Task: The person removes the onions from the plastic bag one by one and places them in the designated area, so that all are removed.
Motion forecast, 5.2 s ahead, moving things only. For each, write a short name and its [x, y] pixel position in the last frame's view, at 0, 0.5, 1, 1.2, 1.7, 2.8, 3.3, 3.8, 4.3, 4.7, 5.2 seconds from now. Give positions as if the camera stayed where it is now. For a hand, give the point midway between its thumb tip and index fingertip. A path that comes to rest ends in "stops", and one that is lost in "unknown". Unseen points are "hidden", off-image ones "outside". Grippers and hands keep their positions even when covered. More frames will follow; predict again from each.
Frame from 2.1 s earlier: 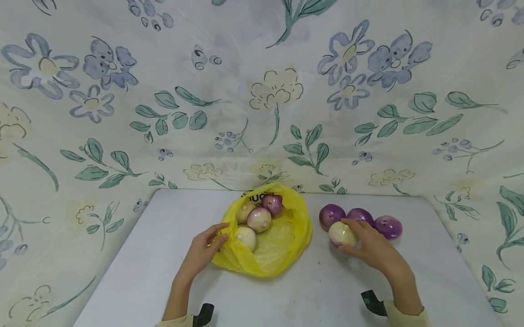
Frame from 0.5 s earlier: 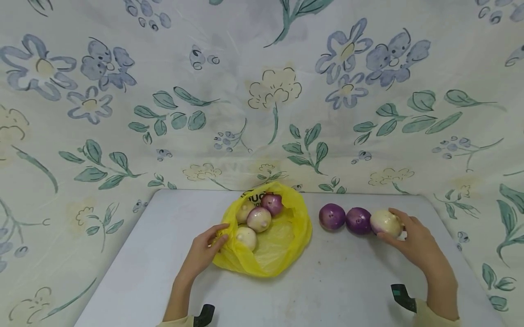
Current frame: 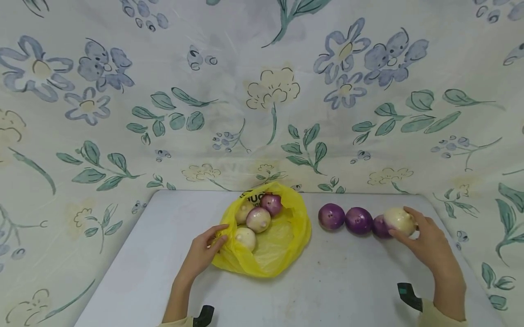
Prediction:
pale yellow peeled onion: [399, 222] [411, 222] [417, 226] [419, 228] [413, 229] [406, 223] stops
right hand: [381, 218] [394, 217] [401, 220] [404, 222] [397, 223] [390, 220] [392, 220] [394, 217] [393, 213] [388, 210] [381, 210]

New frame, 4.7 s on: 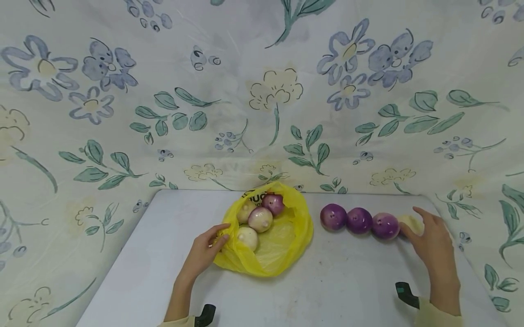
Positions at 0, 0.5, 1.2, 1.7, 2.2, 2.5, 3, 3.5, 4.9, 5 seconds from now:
right hand: [392, 214] [384, 213] [380, 214] [379, 213] [368, 214] [362, 214] [343, 213] [325, 214] [298, 216] [296, 217]

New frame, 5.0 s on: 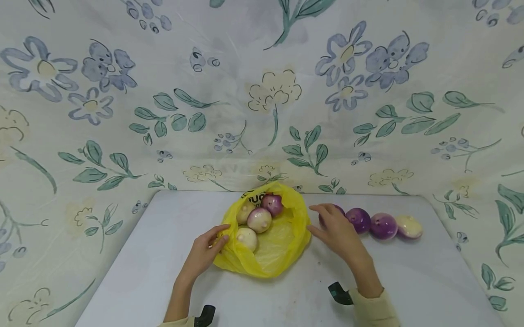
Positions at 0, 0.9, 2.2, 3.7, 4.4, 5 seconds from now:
right hand: [295, 217] [274, 224] [244, 232] [228, 240] [231, 241] [234, 246]

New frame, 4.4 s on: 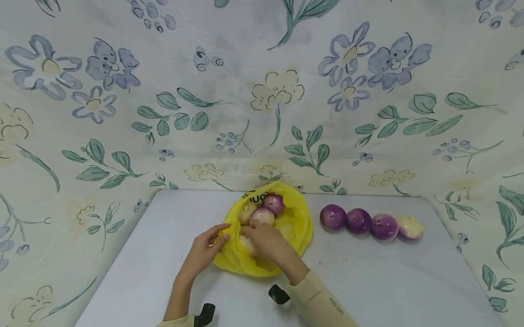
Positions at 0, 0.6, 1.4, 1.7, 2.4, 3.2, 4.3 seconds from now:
white peeled onion: [246, 243] [249, 247] [251, 247] [252, 247] [255, 246] [259, 245] [280, 235]
right hand: [232, 241] [235, 246] [237, 248] [239, 247] [241, 245] [244, 243] [266, 236]

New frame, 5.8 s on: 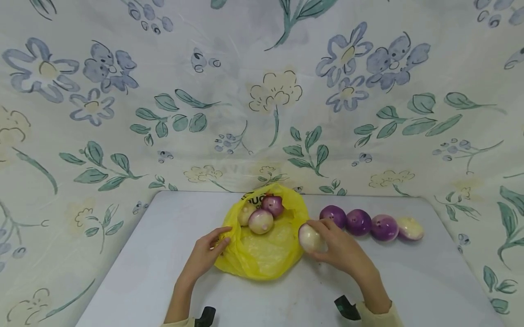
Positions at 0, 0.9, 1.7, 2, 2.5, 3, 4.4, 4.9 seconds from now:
white peeled onion: [310, 238] [320, 237] [328, 243] [331, 244] stops
right hand: [294, 237] [304, 235] [313, 240] [316, 241] [318, 241] [318, 240] [319, 238] [320, 237]

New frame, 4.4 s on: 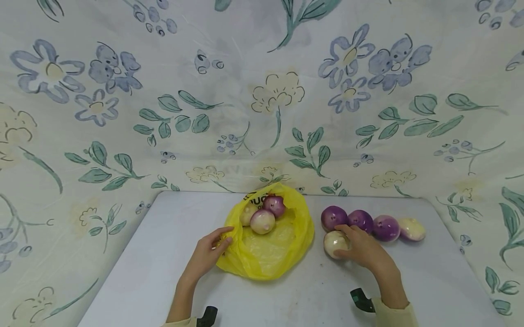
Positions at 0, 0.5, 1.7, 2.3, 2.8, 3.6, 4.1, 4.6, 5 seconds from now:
right hand: [320, 238] [321, 237] [316, 234] [308, 234] [300, 238] [288, 243] [281, 239] [275, 227] [267, 226]

